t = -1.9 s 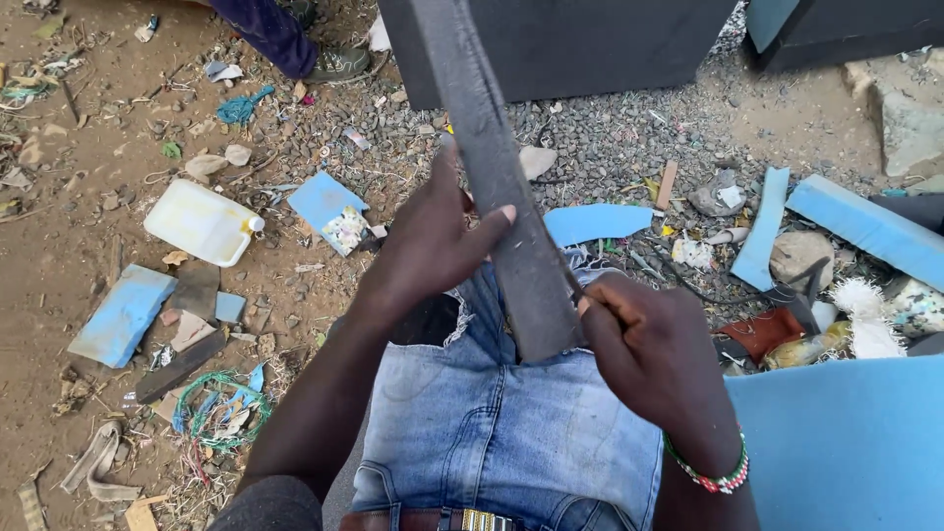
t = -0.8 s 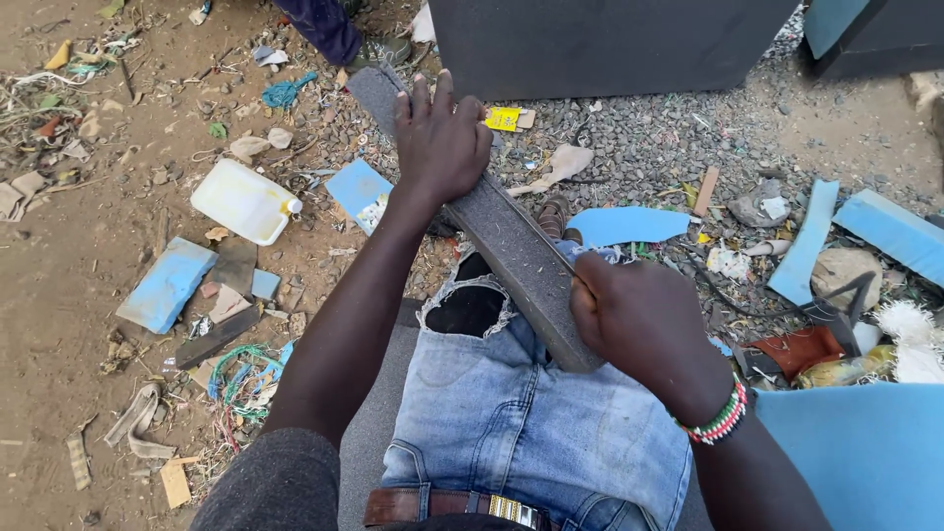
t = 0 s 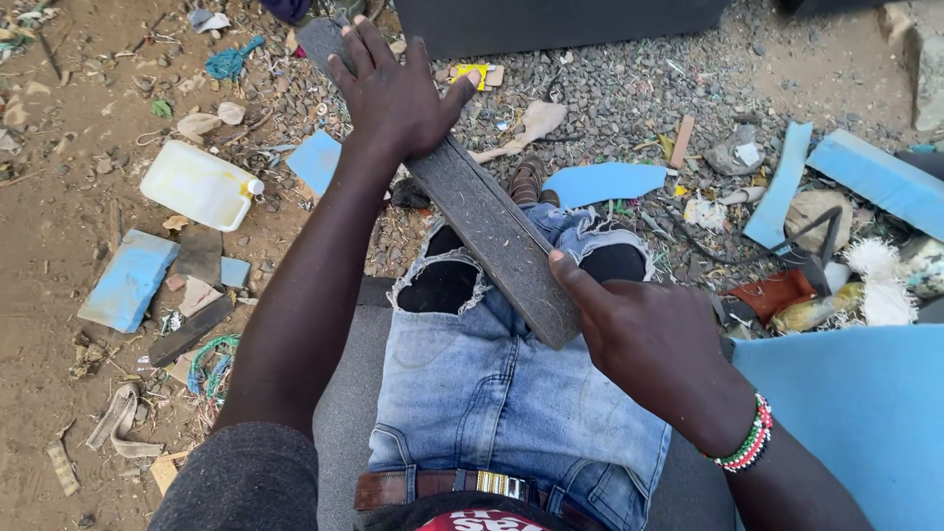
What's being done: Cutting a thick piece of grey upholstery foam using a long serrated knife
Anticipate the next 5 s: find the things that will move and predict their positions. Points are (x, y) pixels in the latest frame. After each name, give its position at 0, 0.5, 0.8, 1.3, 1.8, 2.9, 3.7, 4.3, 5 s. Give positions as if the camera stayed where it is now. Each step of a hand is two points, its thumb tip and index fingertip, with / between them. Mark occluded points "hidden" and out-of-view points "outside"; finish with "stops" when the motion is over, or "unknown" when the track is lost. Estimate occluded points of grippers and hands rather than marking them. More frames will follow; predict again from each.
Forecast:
thick grey foam block: (450, 180) (453, 178) (456, 176) (453, 176) (447, 179) (381, 111) (510, 91) (509, 105) (560, 107)
long serrated knife blade: (509, 207) (546, 253) (572, 288) (588, 328) (596, 368) hidden (730, 38) (703, 37) (550, 13)
left hand: (470, 77)/(414, 38) (477, 73)/(426, 43) (484, 75)/(434, 40) (469, 70)/(426, 46) (449, 69)/(415, 76) (292, 84)/(286, 51) outside outside (495, 21)/outside
right hand: (582, 307)/(551, 255) (624, 365)/(594, 309) (636, 385)/(612, 329) (643, 425)/(629, 377) (651, 454)/(634, 419) unknown

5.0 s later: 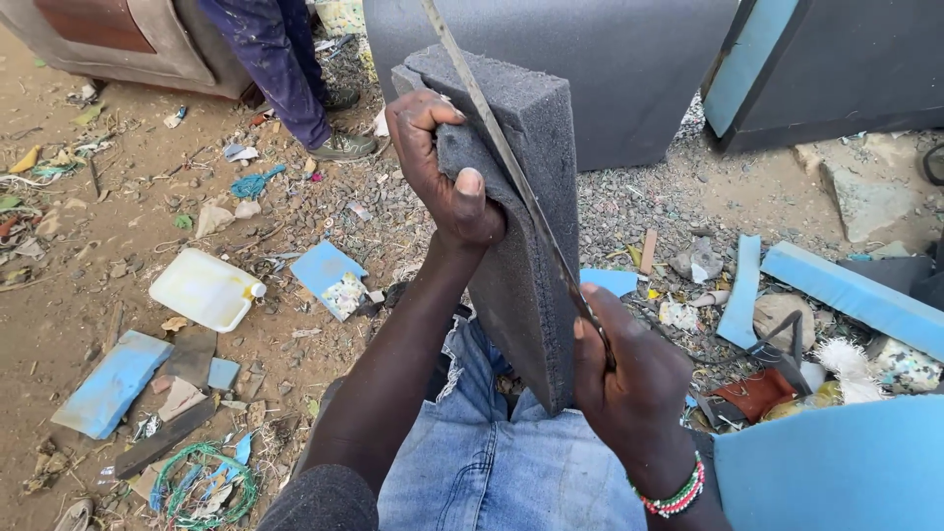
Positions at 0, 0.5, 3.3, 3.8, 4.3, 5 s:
thick grey foam block: (513, 221) (504, 221) hidden hidden (524, 285) (427, 245)
long serrated knife blade: (509, 162) (475, 139) (545, 311) (565, 380) (570, 411) (511, 356)
right hand: (582, 325)/(589, 292) (555, 276)/(537, 234) (573, 375)/(554, 337) (589, 449)/(581, 404) (591, 491)/(585, 443) (543, 422)/(528, 372)

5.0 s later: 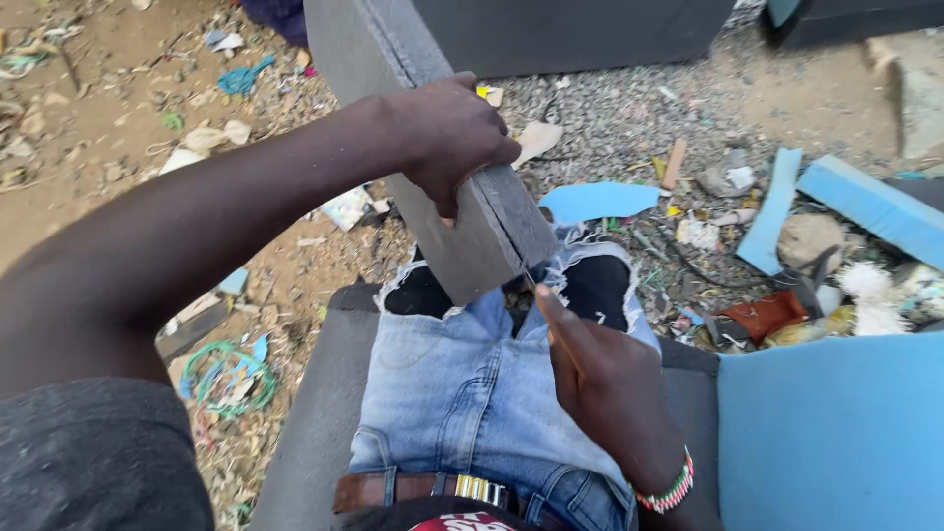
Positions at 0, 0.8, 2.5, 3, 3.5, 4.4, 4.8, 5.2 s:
thick grey foam block: (431, 140) (409, 150) hidden (574, 159) (548, 192) (601, 224) (606, 207) (623, 204)
long serrated knife blade: (524, 270) (481, 210) (663, 268) (839, 181) (775, 152) (720, 217) (687, 229) (678, 236)
left hand: (445, 226)/(487, 165) (427, 216)/(461, 154) unknown
right hand: (555, 340)/(542, 288) (510, 261)/(493, 228) (670, 404)/(675, 394) (689, 356)/(692, 350) (598, 255)/(577, 235) (630, 363)/(630, 351) (617, 382)/(658, 335) (634, 361)/(670, 311)

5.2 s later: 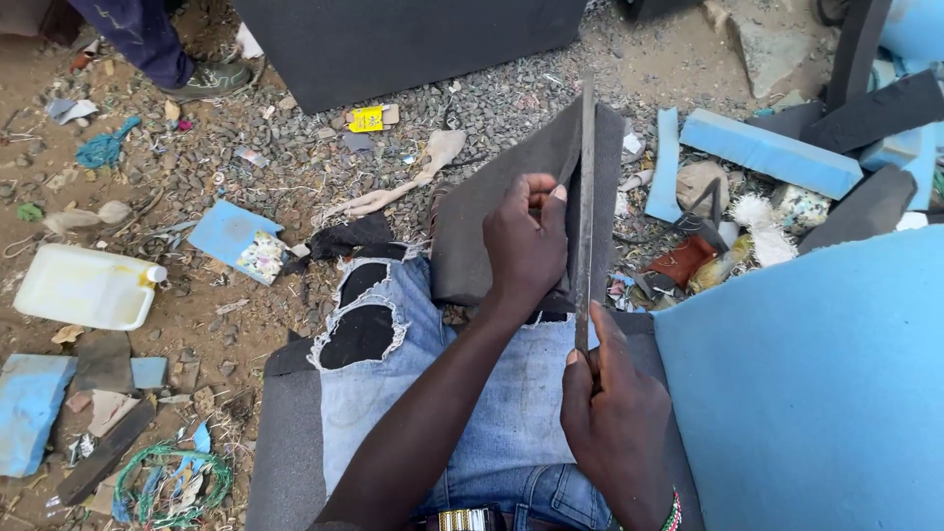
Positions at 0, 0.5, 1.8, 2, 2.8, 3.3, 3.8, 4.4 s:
thick grey foam block: (531, 207) (524, 204) (533, 209) (528, 202) (461, 158) (500, 150) stops
long serrated knife blade: (586, 229) (585, 182) (555, 305) (537, 291) (474, 269) (495, 225) (516, 194) (514, 147)
left hand: (554, 194)/(550, 183) (555, 197)/(557, 194) (538, 185)/(540, 184) (508, 169)/(509, 168) (481, 114)/(455, 107) (477, 117)/(481, 110) (489, 130)/(492, 119) (493, 129)/(499, 119)
right hand: (577, 355)/(597, 300) (582, 297)/(589, 247) (538, 439)/(550, 378) (531, 436)/(540, 373) (475, 397)/(487, 331) (465, 382)/(497, 308) (519, 324)/(529, 267) (524, 236)/(516, 197)

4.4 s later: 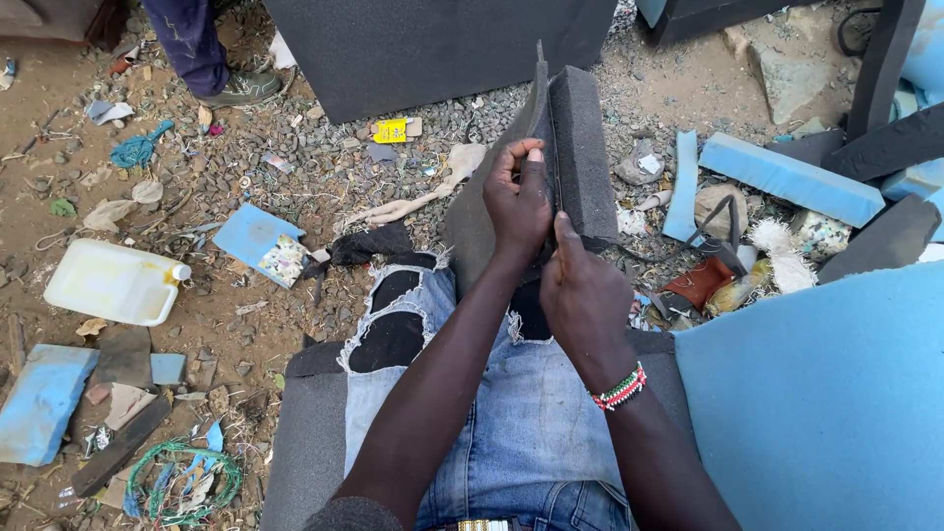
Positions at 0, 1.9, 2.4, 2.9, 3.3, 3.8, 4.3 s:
thick grey foam block: (540, 177) (562, 177) (569, 168) (569, 173) (555, 177) (547, 172) (557, 183)
long serrated knife blade: (556, 170) (554, 257) (557, 250) (557, 253) (556, 256) (541, 259) (570, 202)
left hand: (534, 151)/(541, 142) (569, 159)/(547, 134) (570, 157)/(551, 134) (569, 152)/(549, 130) (558, 162)/(540, 143) (547, 158)/(535, 144) (541, 151)/(550, 164)

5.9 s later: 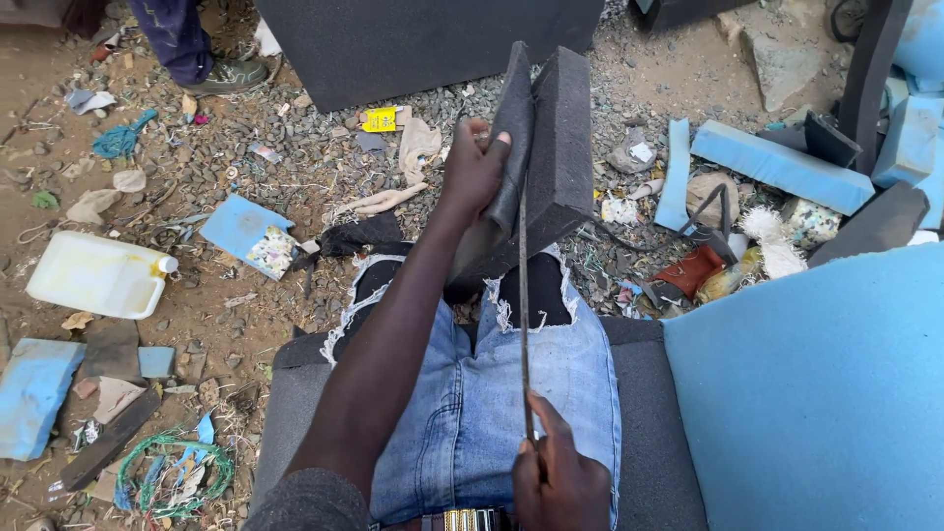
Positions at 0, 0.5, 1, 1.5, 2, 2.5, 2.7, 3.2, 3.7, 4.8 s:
thick grey foam block: (524, 165) (532, 170) (534, 172) (533, 165) (538, 172) (539, 173) (536, 170) (501, 157) (518, 155) (526, 162)
long serrated knife blade: (524, 302) (558, 282) (602, 255) (545, 154) (545, 189) (534, 244) (527, 282) (602, 271) (709, 255) (532, 189)
left hand: (503, 135)/(479, 114) (532, 112)/(491, 113) (524, 114)/(522, 133) (518, 115)/(519, 133) (517, 119)/(521, 137) (506, 115)/(509, 130) (499, 114)/(501, 128) (453, 103)/(463, 119) (466, 117)/(478, 134) (483, 121)/(492, 137)

